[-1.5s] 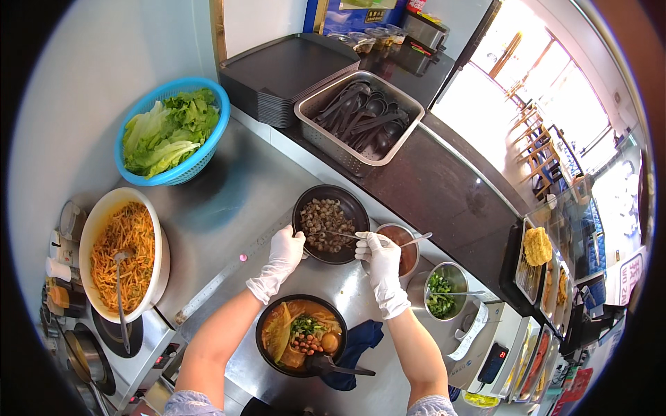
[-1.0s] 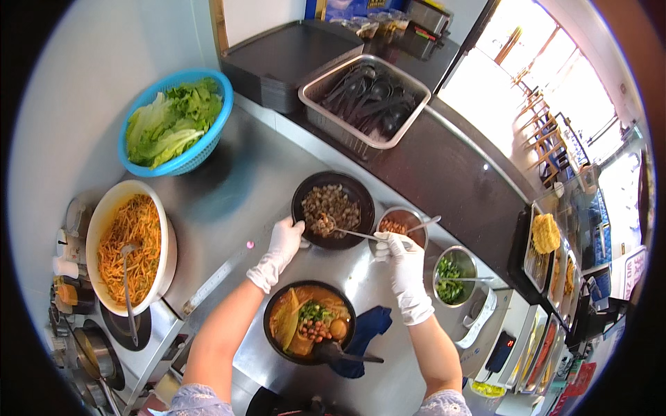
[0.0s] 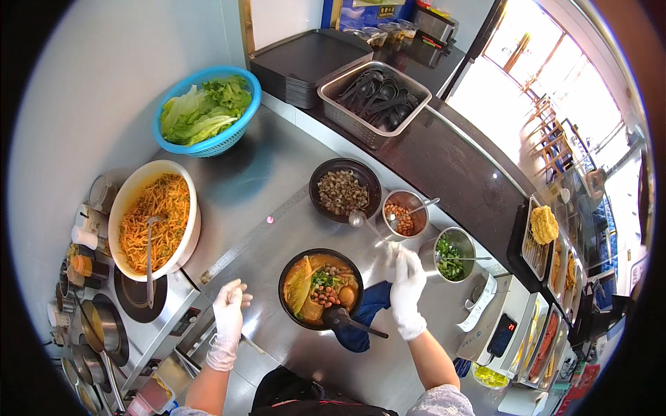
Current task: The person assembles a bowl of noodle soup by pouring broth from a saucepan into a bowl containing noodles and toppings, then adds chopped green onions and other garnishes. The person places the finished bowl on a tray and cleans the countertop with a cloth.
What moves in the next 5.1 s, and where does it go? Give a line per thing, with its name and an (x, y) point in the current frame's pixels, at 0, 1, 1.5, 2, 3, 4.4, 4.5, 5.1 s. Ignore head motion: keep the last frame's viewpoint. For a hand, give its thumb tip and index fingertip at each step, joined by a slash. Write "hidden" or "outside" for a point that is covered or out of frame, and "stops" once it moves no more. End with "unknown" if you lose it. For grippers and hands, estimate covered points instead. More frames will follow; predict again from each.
small metal spoon: (373, 231) hidden hidden hidden (364, 212) stops
long-handled steel saucepan: (88, 366) (88, 366) (97, 362) (93, 363) (165, 350) (240, 324) (235, 324) (207, 326)
pair of long brown chopsticks: hidden (94, 332) (94, 332) (106, 331) outside (343, 410) (351, 404) (355, 359)
piece of fried tofu skin: hidden (88, 364) (88, 364) (88, 365) (126, 361) (288, 314) (302, 308) (314, 281)
left hand: (237, 290)/(239, 281) (190, 384)/(189, 378) (120, 408)/(122, 411) (124, 408)/(129, 405) outside (206, 414)/(209, 406) (205, 414)/(208, 406) outside/(200, 410)
right hand: (398, 256)/(394, 247) (274, 259)/(269, 247) (102, 372)/(96, 368) (115, 328)/(112, 325) (189, 405)/(180, 395) (341, 405)/(338, 399) (349, 397)/(343, 392) (357, 349)/(340, 341)

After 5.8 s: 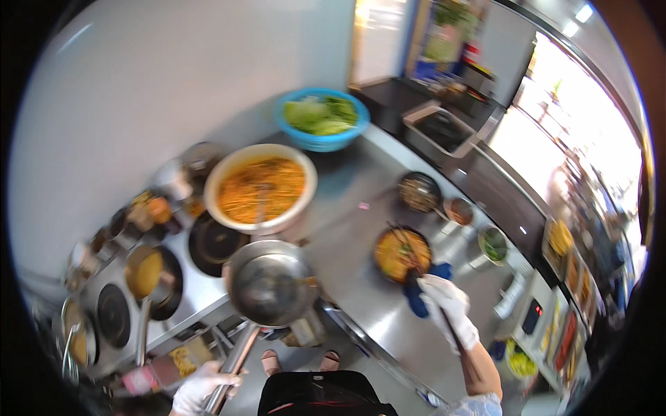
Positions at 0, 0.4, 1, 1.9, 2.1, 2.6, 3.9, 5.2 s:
long-handled steel saucepan: (271, 283) (142, 296) (109, 319) hidden hidden hidden hidden hidden
pair of long brown chopsticks: (434, 296) (184, 299) (152, 285) (141, 279) hidden hidden hidden hidden
black serving tray: (390, 99) (390, 99) (390, 99) (390, 99) (390, 99) (390, 99) (472, 109) (498, 198)
left hand: (240, 380)/(245, 374) (163, 400)/(171, 393) (135, 374)/(141, 371) unknown
right hand: (424, 298)/(423, 283) (219, 287)/(218, 269) (168, 285)/(161, 282) (286, 333)/(280, 320) (354, 338)/(351, 329) (437, 346)/(434, 339) (442, 365)/(443, 360) (420, 317)/(425, 304)

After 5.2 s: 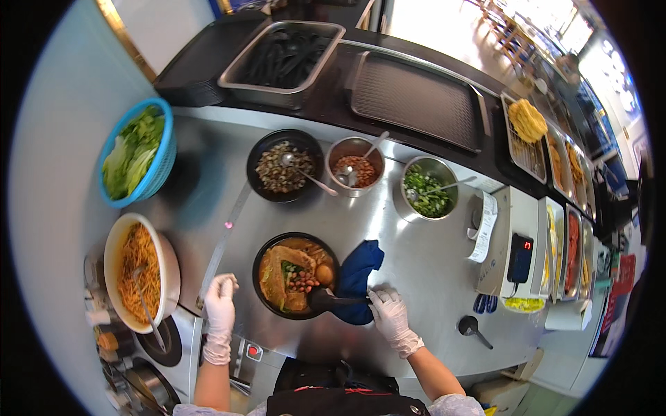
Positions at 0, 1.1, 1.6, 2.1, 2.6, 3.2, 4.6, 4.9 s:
piece of fried tofu skin: (283, 262) (283, 262) (282, 263) (320, 223) (422, 87) (426, 76) hidden hidden
black bowl of noodle soup: (297, 275) (297, 275) (297, 276) (337, 244) (428, 107) (428, 90) (429, 81) (429, 81)
black plastic soup ladle: (338, 301) (333, 272) (335, 268) (389, 259) (468, 129) (460, 104) hidden (459, 89)
left hand: (228, 278)/(234, 277) (256, 291)/(260, 288) (241, 280)/(268, 275) (259, 222)/(298, 231) (370, 68)/(396, 101) (389, 62)/(397, 84) (362, 125)/(356, 92) (300, 252)/(300, 236)
right hand: (372, 307)/(370, 292) (350, 296)/(354, 281) (343, 258)/(333, 258) (391, 236)/(375, 242) (474, 115)/(449, 126) (477, 95)/(460, 110) (486, 141)/(489, 142) (363, 283)/(376, 253)

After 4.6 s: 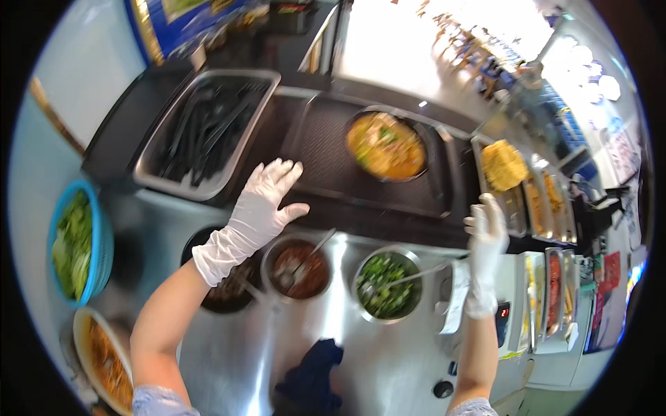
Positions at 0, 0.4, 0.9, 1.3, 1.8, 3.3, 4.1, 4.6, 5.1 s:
dark blue cloth: (312, 376) (305, 389) (314, 339) (290, 341) (315, 366) (255, 372) (352, 355) (395, 347) (379, 371)
steel cup of peanuts: (297, 268) (297, 268) (297, 268) (297, 268) (297, 268) outside (247, 386) (316, 286) (314, 269)
left hand: (304, 212)/(294, 170) (253, 367)/(248, 354) (246, 394)/(246, 389) (245, 398)/(245, 393) (231, 303)/(233, 292) outside (229, 392)/(234, 389) (295, 293)/(296, 295) (284, 323)/(288, 322)
right hand: (458, 208)/(461, 206) (327, 376)/(336, 348) (324, 316)/(337, 292) (283, 319)/(303, 289) (320, 348)/(308, 329) (266, 380)/(246, 366) (341, 360)/(333, 343) (372, 338)/(378, 317) (351, 376)/(349, 361)

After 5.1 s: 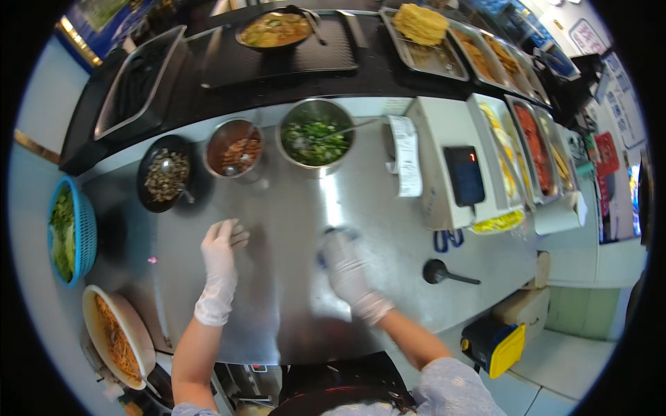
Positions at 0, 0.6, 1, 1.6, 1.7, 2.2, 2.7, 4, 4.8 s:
black plastic soup ladle: (447, 275) (446, 274) (407, 302) (223, 399) (219, 400) (210, 399) (220, 398) (232, 351) (268, 251)
dark blue cloth: (335, 250) (348, 315) (453, 294) (237, 265) (194, 287) (339, 305) (266, 301) (388, 258) (387, 264)
left hand: (227, 216)/(236, 219) (446, 286)/(447, 278) (394, 312)/(405, 294) (235, 409)/(225, 403) (235, 415)/(225, 409) (222, 411)/(211, 403) (229, 409)/(221, 401) (231, 357)/(224, 348) (261, 259)/(266, 239)
right hand: (323, 274)/(315, 254) (344, 343)/(338, 320) (445, 290)/(459, 264) (223, 274)/(217, 243) (194, 307)/(181, 279) (340, 300)/(330, 283) (262, 301)/(251, 280) (376, 255)/(384, 226) (374, 266)/(380, 236)

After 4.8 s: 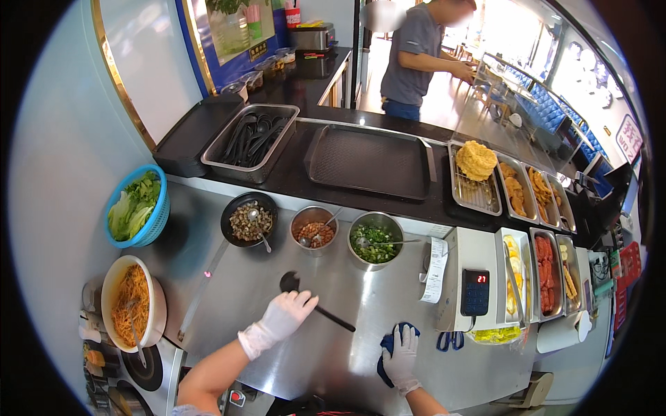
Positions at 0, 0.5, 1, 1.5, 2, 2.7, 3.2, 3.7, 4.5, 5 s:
black plastic soup ladle: (314, 306) (332, 265) (337, 262) (337, 262) (337, 262) hidden hidden hidden hidden hidden
dark blue cloth: (395, 352) (396, 355) (384, 353) (255, 345) (180, 350) (162, 390) (149, 366) (151, 362) (166, 381) (177, 392)
left hand: (303, 310)/(314, 298) (327, 269)/(331, 262) (303, 302)/(317, 285) outside outside outside outside unknown
right hand: (384, 350)/(397, 328) (383, 355)/(398, 333) (365, 353)/(384, 329) (253, 347)/(232, 333) (179, 362)/(170, 342) (159, 391)/(144, 377) (143, 365)/(133, 349) (145, 363)/(133, 352) (158, 378)/(151, 366) (173, 394)/(161, 376)

